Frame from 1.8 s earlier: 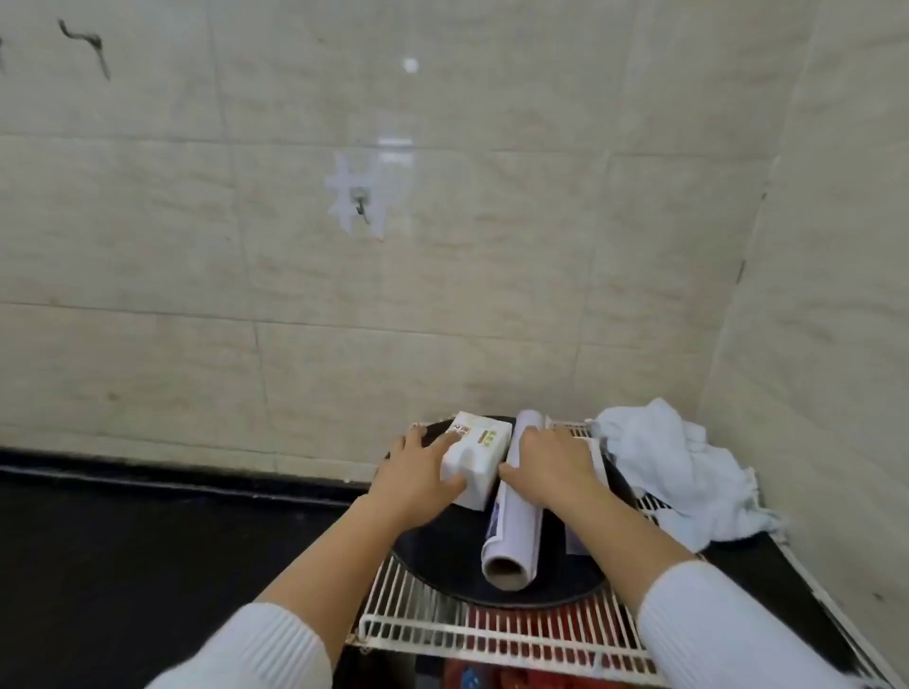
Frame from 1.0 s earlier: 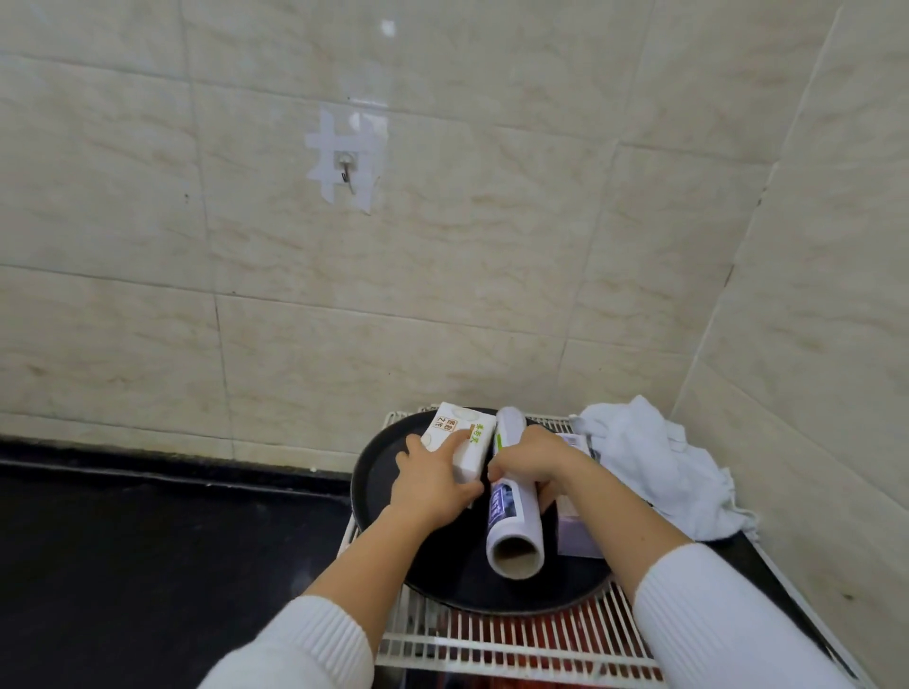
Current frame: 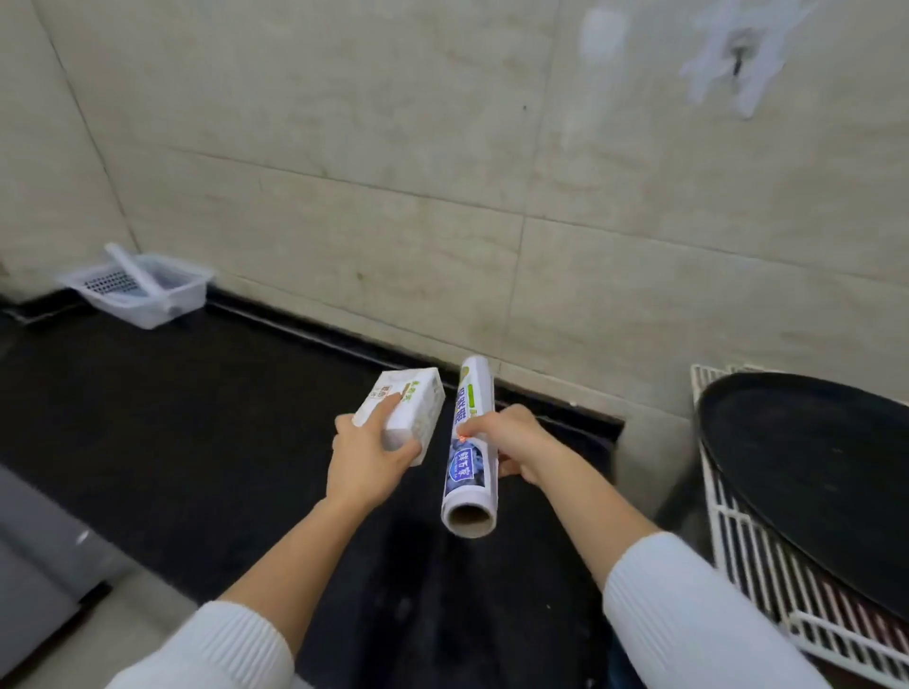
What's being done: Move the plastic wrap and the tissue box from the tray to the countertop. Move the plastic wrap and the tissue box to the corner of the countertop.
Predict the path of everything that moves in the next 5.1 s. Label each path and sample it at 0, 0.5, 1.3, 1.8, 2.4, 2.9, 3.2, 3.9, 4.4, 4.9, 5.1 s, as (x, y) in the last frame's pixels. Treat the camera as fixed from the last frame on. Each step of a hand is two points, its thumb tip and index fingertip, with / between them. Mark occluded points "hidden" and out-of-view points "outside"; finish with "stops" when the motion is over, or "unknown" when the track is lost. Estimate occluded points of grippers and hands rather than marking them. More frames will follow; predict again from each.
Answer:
full white tissue pack: (403, 411) (301, 473) (301, 480) (301, 480) (301, 480) (301, 480) (301, 480) (301, 480) (302, 470) (140, 422) (22, 414)
thick plastic wrap roll: (473, 448) (355, 509) (352, 507) (352, 507) (352, 507) (352, 507) (352, 507) (352, 507) (348, 511) (202, 437) (102, 422)
white printed paper sleeve: (470, 449) (352, 511) (352, 508) (352, 508) (352, 508) (352, 508) (352, 508) (352, 508) (347, 513) (201, 439) (101, 424)
purple and white carton: outside outside outside outside outside (581, 405) (450, 495) (428, 523) stops
left hand: (415, 440)/(396, 389) (309, 512)/(296, 465) (427, 419)/(440, 393) (818, 473)/(816, 440) (822, 491)/(794, 451) (484, 432)/(478, 415) (311, 492)/(308, 466) (250, 505)/(233, 494) (319, 504)/(312, 454) (149, 430)/(132, 403) (31, 422)/(16, 397)
right hand: (456, 433)/(480, 423) (337, 508)/(372, 502) (486, 422)/(510, 416) outside outside (570, 391)/(593, 356) (432, 484)/(469, 458) (345, 484)/(389, 468) (328, 519)/(361, 513) (183, 442)/(213, 447) (81, 426)/(122, 431)

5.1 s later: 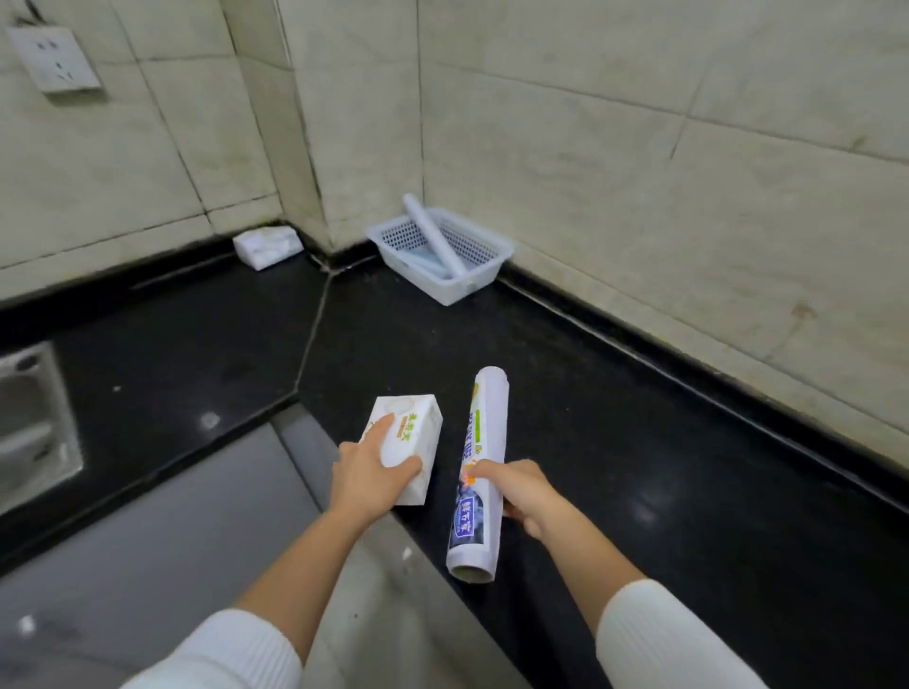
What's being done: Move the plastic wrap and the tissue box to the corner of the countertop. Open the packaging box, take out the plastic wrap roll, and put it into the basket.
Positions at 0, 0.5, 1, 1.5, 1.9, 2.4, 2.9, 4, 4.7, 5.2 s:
full white tissue pack: (405, 443) (309, 349) (308, 290) (295, 264) (291, 255) (282, 260) stops
thick plastic wrap roll: (481, 473) (323, 337) (307, 247) (280, 218) (259, 194) (243, 163) stops
white printed paper sleeve: (479, 475) (321, 339) (306, 248) (279, 218) (257, 193) (241, 160) stops
purple and white carton: outside outside outside outside outside outside outside outside (501, 476) (345, 336)
left hand: (415, 457)/(388, 410) (311, 356)/(298, 322) (311, 300)/(300, 272) (294, 279)/(292, 250) (284, 268)/(282, 244) (388, 303)/(399, 284) (595, 497)/(611, 477) outside/(851, 675) (416, 485)/(409, 452) (329, 329)/(335, 340)
right hand: (463, 475)/(481, 474) (344, 366)/(372, 375) (339, 309)/(363, 317) (331, 307)/(370, 308) (331, 304)/(365, 308) (402, 319)/(432, 320) (624, 552)/(676, 562) outside (498, 508)/(526, 480) (335, 360)/(361, 340)

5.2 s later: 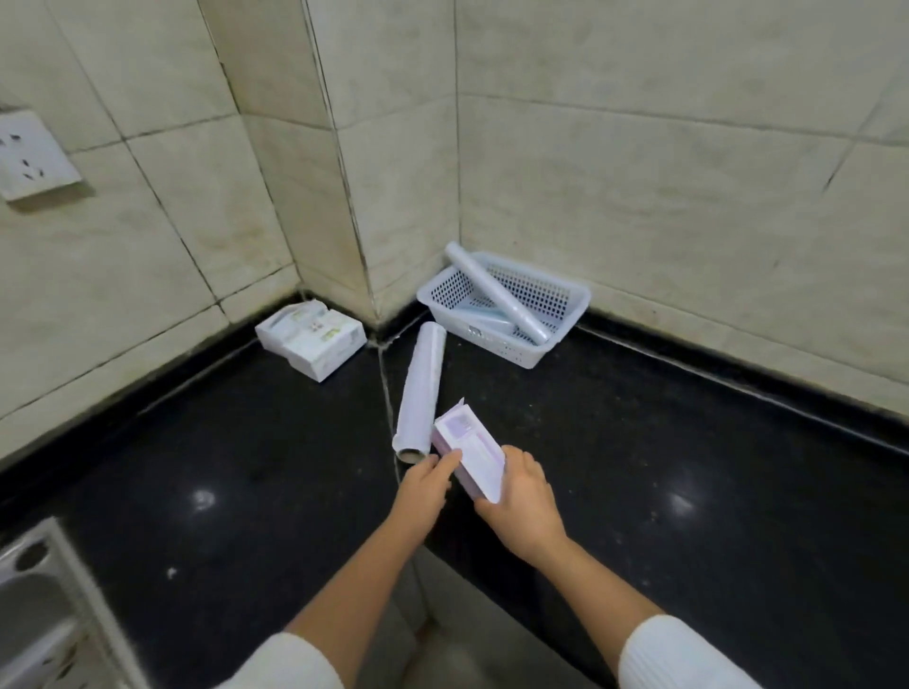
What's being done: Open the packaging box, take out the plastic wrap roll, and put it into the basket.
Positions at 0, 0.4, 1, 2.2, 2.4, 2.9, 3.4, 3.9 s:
purple and white carton: (472, 452) (448, 348) (419, 311) (437, 302) (441, 304) (445, 303) (458, 320) (444, 303)
left hand: (459, 451)/(465, 461) (442, 333)/(442, 323) (429, 300)/(438, 281) (454, 327)/(445, 279) (458, 327)/(450, 278) (456, 336)/(449, 283) (462, 351)/(467, 295) (444, 333)/(440, 280)
right hand: (475, 490)/(494, 455) (471, 347)/(468, 329) (455, 261)/(448, 261) (496, 287)/(480, 273) (491, 290)/(473, 293) (461, 301)/(458, 285) (476, 335)/(490, 333) (532, 302)/(530, 306)

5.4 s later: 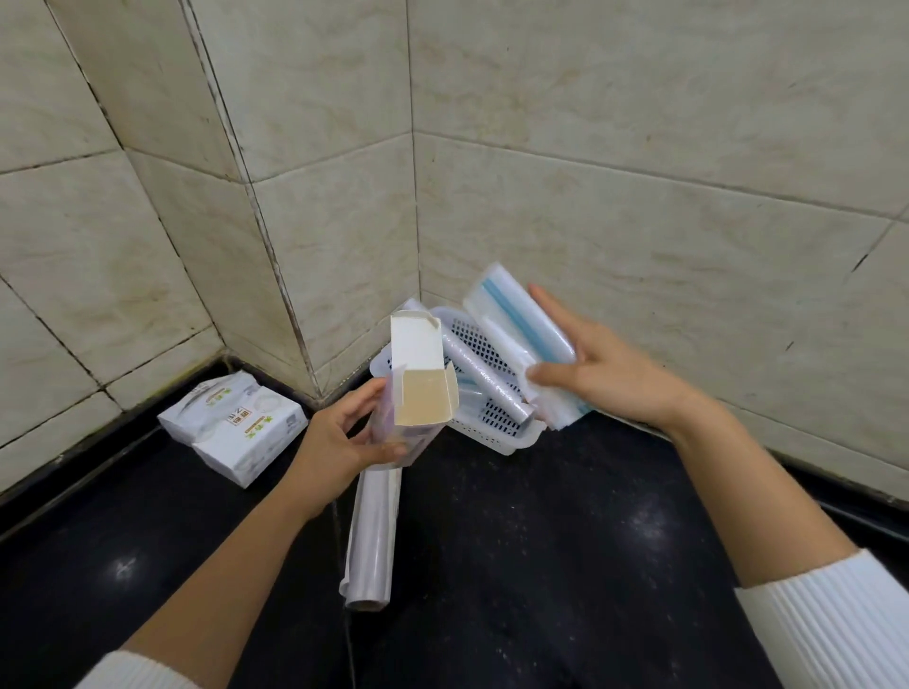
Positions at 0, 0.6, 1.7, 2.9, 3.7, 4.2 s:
thick plastic wrap roll: (376, 511) (376, 511) (376, 511) (381, 502) (449, 371) (459, 363)
white printed paper sleeve: (374, 511) (374, 511) (374, 511) (403, 493) (368, 505) (368, 457)
purple and white carton: (412, 409) (538, 557) (545, 559) (545, 559) (545, 559) hidden
bundle of clear blue-striped zip bags: (525, 345) (558, 395) (475, 422) stops
left hand: (410, 455)/(395, 377) (536, 577)/(570, 532) (447, 419)/(438, 384) (343, 547)/(358, 535) (387, 434)/(365, 404) (428, 395)/(403, 366)
right hand: (527, 369)/(518, 290) (563, 414)/(557, 401) (485, 415)/(485, 408) (358, 509)/(387, 513) (444, 381)/(468, 382) (463, 385)/(478, 370)

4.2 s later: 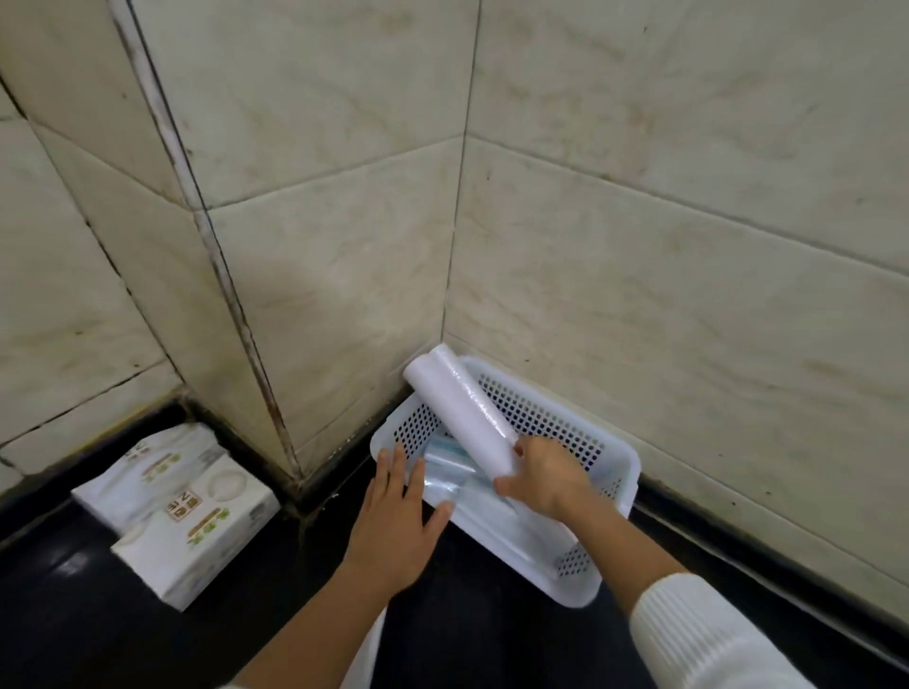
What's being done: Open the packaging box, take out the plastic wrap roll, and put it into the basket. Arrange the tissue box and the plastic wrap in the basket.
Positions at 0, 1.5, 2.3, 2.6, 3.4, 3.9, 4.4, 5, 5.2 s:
full white tissue pack: (197, 528) (210, 524) (182, 505) (169, 482) stops
thick plastic wrap roll: (487, 443) (501, 448) (501, 448) (501, 448) (501, 448) (489, 436) (492, 426) (518, 381) (508, 389)
opened soft white tissue pack: (146, 473) (146, 473) (127, 426) (130, 428) (138, 438) stops
thin shiny plastic wrap roll: (486, 408) (486, 408) (486, 408) (486, 408) (486, 408) (486, 408) (486, 408) (508, 430) (500, 432)
left hand: (446, 499)/(415, 447) (118, 547)/(96, 516) (63, 451)/(66, 458) (66, 457)/(67, 463) (240, 504)/(239, 472) (461, 485)/(451, 452) (466, 492)/(451, 451) (476, 419)/(499, 386) (463, 437)/(477, 406)
right hand: (493, 484)/(512, 458) (204, 539)/(227, 490) (173, 514)/(189, 469) (151, 488)/(179, 467) (316, 498)/(313, 495) (516, 467)/(525, 454) (500, 469)/(523, 443) (537, 423)/(548, 403) (526, 429)/(537, 405)

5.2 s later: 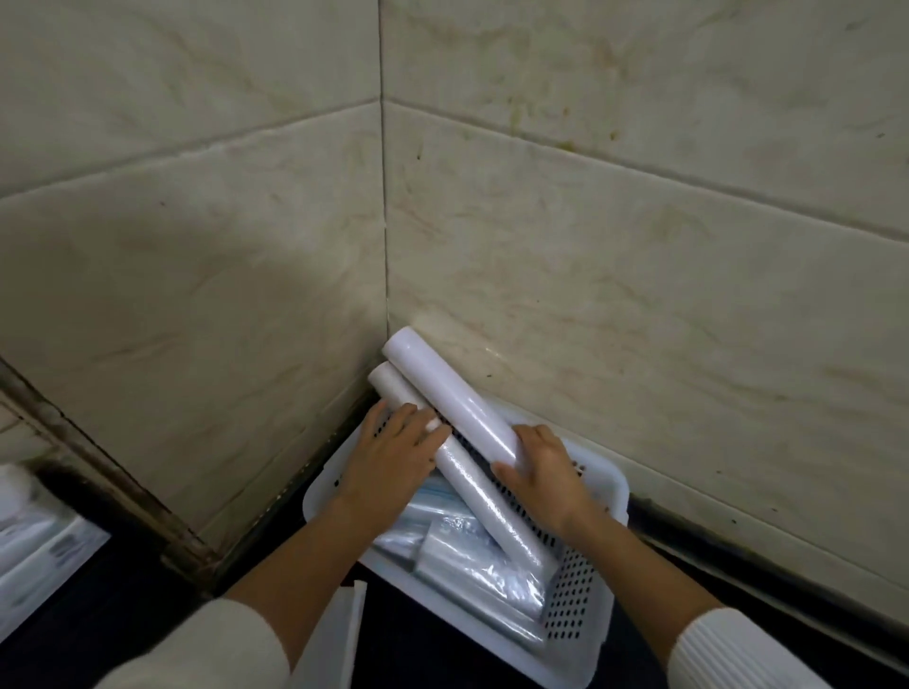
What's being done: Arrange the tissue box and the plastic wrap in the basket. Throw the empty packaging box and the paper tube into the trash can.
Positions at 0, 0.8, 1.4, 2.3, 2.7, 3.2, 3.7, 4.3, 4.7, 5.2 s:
white printed paper sleeve: (335, 642) (335, 642) (335, 642) (335, 642) (335, 642) (335, 642) (335, 642) outside outside hidden
bundle of clear blue-striped zip bags: (480, 580) (475, 574) (468, 554) (505, 470) (391, 501) (397, 498) (420, 521) (420, 521) (420, 521) hidden
bundle of clear blue-striped zip bags: (433, 511) (429, 505) (438, 507) (500, 565) (500, 565) (500, 565) (500, 565) (500, 565) (500, 565) hidden
left hand: (422, 473)/(436, 435) (406, 493)/(418, 454) (402, 534)/(442, 464) (412, 507)/(427, 478) (348, 497)/(335, 444) (351, 497)/(340, 442) (337, 678)/(316, 606) outside outside unknown
right hand: (495, 458)/(505, 426) (472, 576)/(479, 534) (498, 573)/(504, 556) (513, 485)/(525, 494) (383, 535)/(408, 484) (388, 519)/(404, 475) (497, 659)/(501, 618) outside outside unknown

